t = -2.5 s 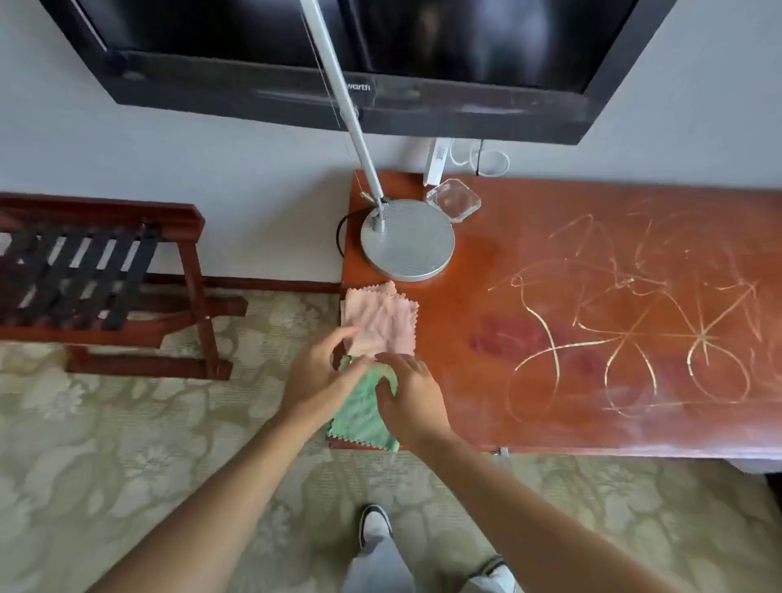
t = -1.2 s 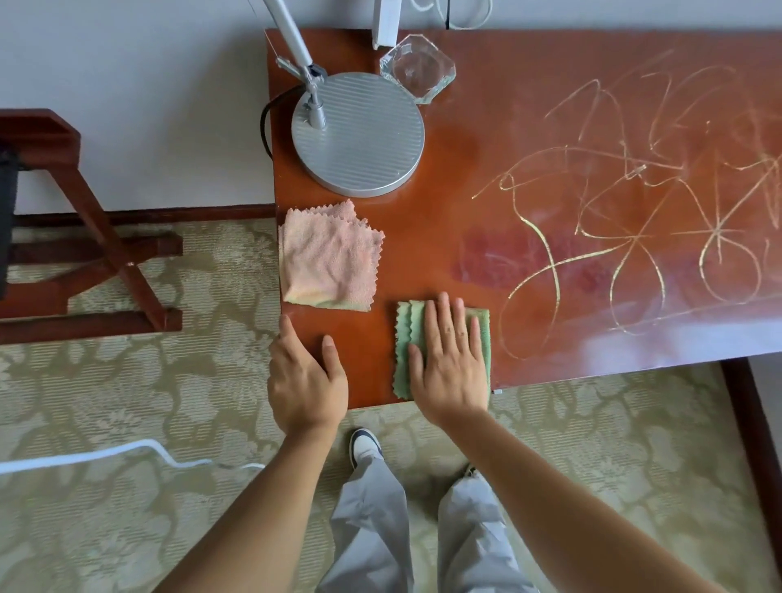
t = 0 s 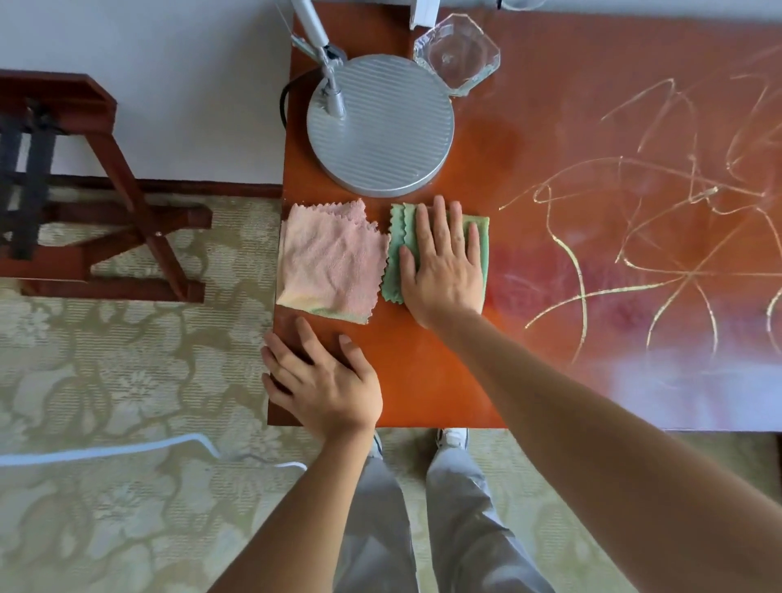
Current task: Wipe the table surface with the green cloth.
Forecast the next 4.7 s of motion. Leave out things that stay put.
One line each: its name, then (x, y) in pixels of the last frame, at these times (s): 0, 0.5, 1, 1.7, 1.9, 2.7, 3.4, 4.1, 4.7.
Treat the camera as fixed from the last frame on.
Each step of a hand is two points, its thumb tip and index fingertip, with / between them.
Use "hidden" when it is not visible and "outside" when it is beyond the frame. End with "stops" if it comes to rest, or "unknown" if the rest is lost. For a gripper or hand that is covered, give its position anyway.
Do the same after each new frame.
green cloth: (436, 257) (477, 321) (519, 394) (543, 310) (542, 329) (546, 279) (524, 171) (482, 180) (570, 209)
left hand: (338, 341)/(298, 330) (340, 338)/(301, 325) (341, 366)/(309, 337) (475, 271)/(456, 239) (475, 270)/(455, 239) (470, 271)/(454, 240) (469, 273)/(455, 241) (468, 270)/(447, 244) (494, 256)/(473, 225)
right hand: (410, 246)/(430, 207) (448, 308)/(469, 267) (491, 381)/(512, 338) (517, 297)/(540, 259) (516, 317)/(535, 280) (520, 270)/(536, 232) (498, 159)/(511, 123) (451, 173)/(465, 130) (539, 198)/(555, 158)

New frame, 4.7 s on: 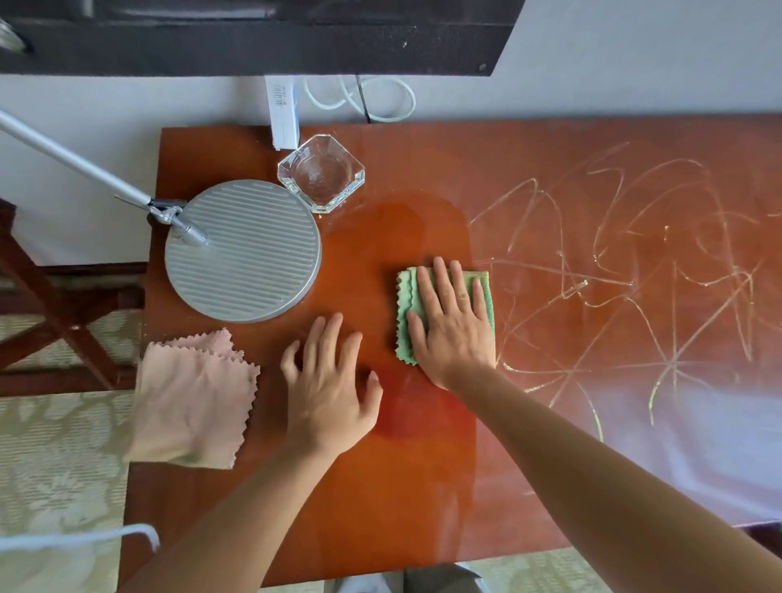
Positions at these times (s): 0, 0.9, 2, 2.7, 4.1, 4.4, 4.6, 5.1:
green cloth: (445, 317) (437, 223) (462, 228) (431, 159) (528, 226) (529, 215) (522, 179) (526, 280)
left hand: (370, 374)/(351, 338) (388, 321)/(370, 286) (388, 321)/(369, 288) (387, 320)/(368, 288) (453, 294)/(428, 264) stops
right hand: (411, 310)/(426, 265) (407, 211)/(422, 176) (432, 216)/(448, 182) (402, 150)/(411, 119) (502, 216)/(511, 182) (502, 206)/(510, 172) (497, 169)/(510, 138) (497, 276)/(504, 236)

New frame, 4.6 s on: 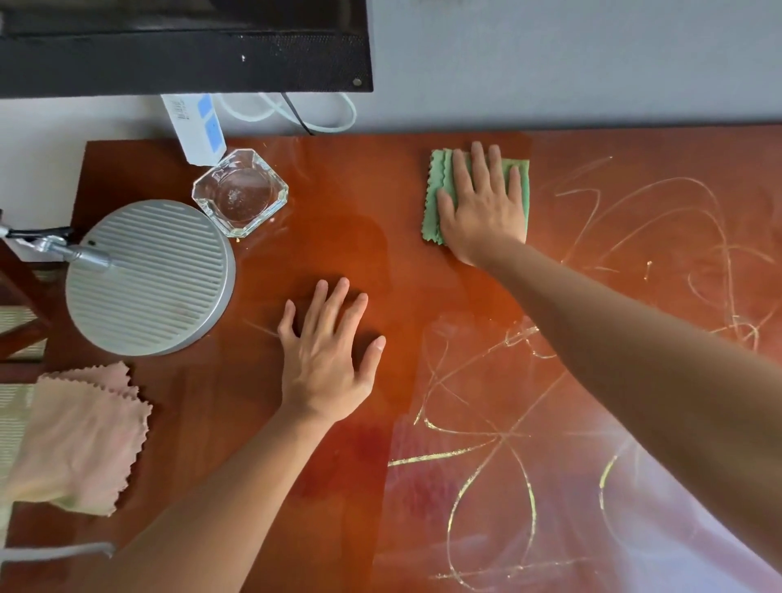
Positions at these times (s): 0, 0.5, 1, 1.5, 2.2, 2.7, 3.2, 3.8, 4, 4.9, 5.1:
green cloth: (477, 199) (464, 321) (485, 247) (491, 375) (439, 457) (466, 358) (418, 512) (407, 540) (387, 589) outside (502, 516)
left hand: (375, 333)/(356, 295) (375, 333)/(355, 296) (376, 331)/(357, 295) (376, 333)/(358, 294) (377, 335)/(359, 292) (376, 336)/(359, 292) (373, 336)/(358, 293) (333, 469)/(330, 417) (336, 469)/(328, 418) (417, 489)/(410, 432) (415, 486)/(410, 433)
right hand: (444, 188)/(465, 150) (428, 315)/(444, 267) (451, 237)/(472, 197) (454, 362)/(474, 315) (404, 440)/(430, 391) (430, 340)/(461, 298) (380, 491)/(406, 436) (368, 523)/(397, 466) (348, 574)/(373, 514) (458, 577)/(488, 519) (466, 502)/(492, 442)

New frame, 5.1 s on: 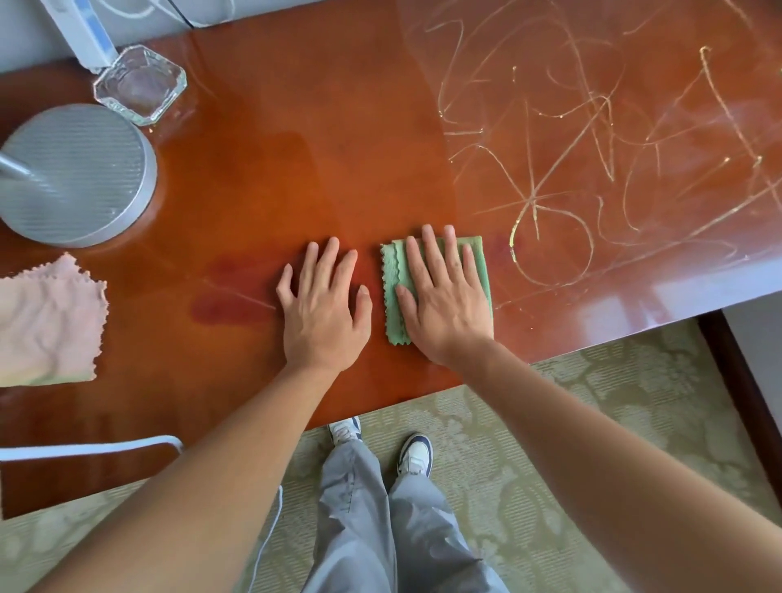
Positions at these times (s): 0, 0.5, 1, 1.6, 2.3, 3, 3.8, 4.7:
green cloth: (436, 290) (442, 333) (431, 236) (447, 336) (488, 281) (492, 334) (450, 219) (464, 186)
left hand: (358, 285)/(347, 253) (360, 285)/(347, 252) (360, 286)/(346, 252) (360, 289)/(345, 254) (367, 286)/(345, 254) (375, 275)/(359, 252) (397, 245)/(387, 216) (398, 244)/(388, 214)
right hand: (402, 282)/(416, 237) (406, 328)/(424, 277) (397, 236)/(414, 190) (413, 337)/(425, 287) (454, 275)/(467, 232) (456, 334)/(466, 284) (416, 217)/(425, 174) (430, 183)/(442, 143)

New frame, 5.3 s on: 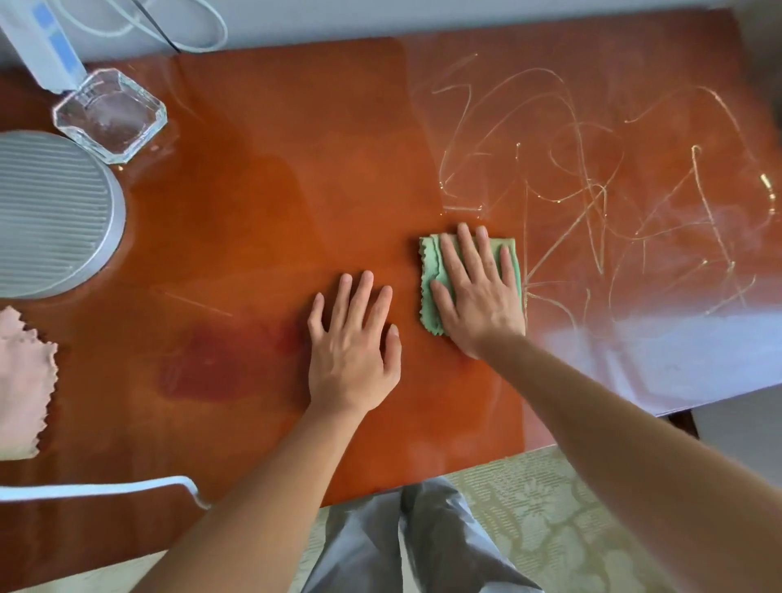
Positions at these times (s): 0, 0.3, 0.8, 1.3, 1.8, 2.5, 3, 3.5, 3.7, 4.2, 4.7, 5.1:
green cloth: (470, 285) (466, 223) (471, 315) (458, 211) (464, 255) (466, 189) (456, 164) (456, 178) (453, 171) (433, 109) (447, 107) (450, 90)
left hand: (388, 324)/(380, 286) (388, 325)/(380, 287) (389, 324)/(380, 287) (389, 325)/(381, 288) (406, 269)/(397, 235) (408, 212)/(390, 184) stops
right hand: (438, 279)/(449, 235) (435, 216)/(445, 174) (439, 310)/(450, 262) (427, 203)/(437, 163) (429, 253)/(436, 208) (434, 184)/(440, 142) (425, 158)/(429, 118) (422, 175)/(428, 132) (418, 169)/(422, 127) (401, 101)/(408, 63) (417, 99)/(422, 63) (420, 84)/(428, 47)

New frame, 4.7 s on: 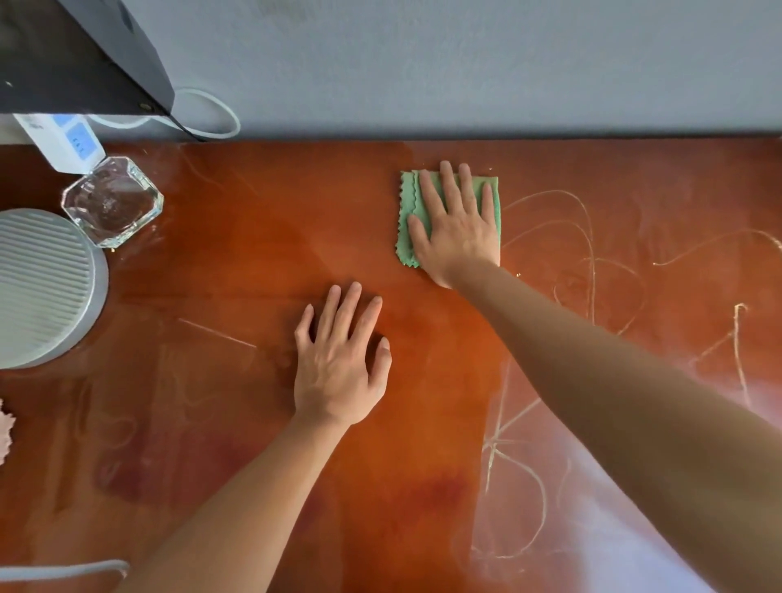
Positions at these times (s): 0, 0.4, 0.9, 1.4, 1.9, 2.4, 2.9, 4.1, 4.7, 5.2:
green cloth: (448, 221) (455, 204) (477, 204) (494, 248) (512, 215) (504, 299) (510, 260) (499, 356) (512, 419) (484, 555)
left hand: (380, 336)/(370, 298) (382, 336)/(371, 298) (382, 336)/(371, 298) (380, 337)/(370, 299) (380, 335)/(369, 297) (379, 333)/(369, 297) (379, 333)/(369, 296) (378, 341)/(369, 302) (434, 440)/(440, 396) (434, 440)/(439, 395)
right hand: (414, 214)/(430, 172) (420, 198)/(439, 156) (443, 197)/(460, 156) (459, 240)/(479, 198) (478, 205)/(496, 166) (468, 289)/(490, 246) (477, 249)/(496, 208) (466, 344)/(491, 301) (478, 404)/(503, 357) (445, 537)/(473, 483)

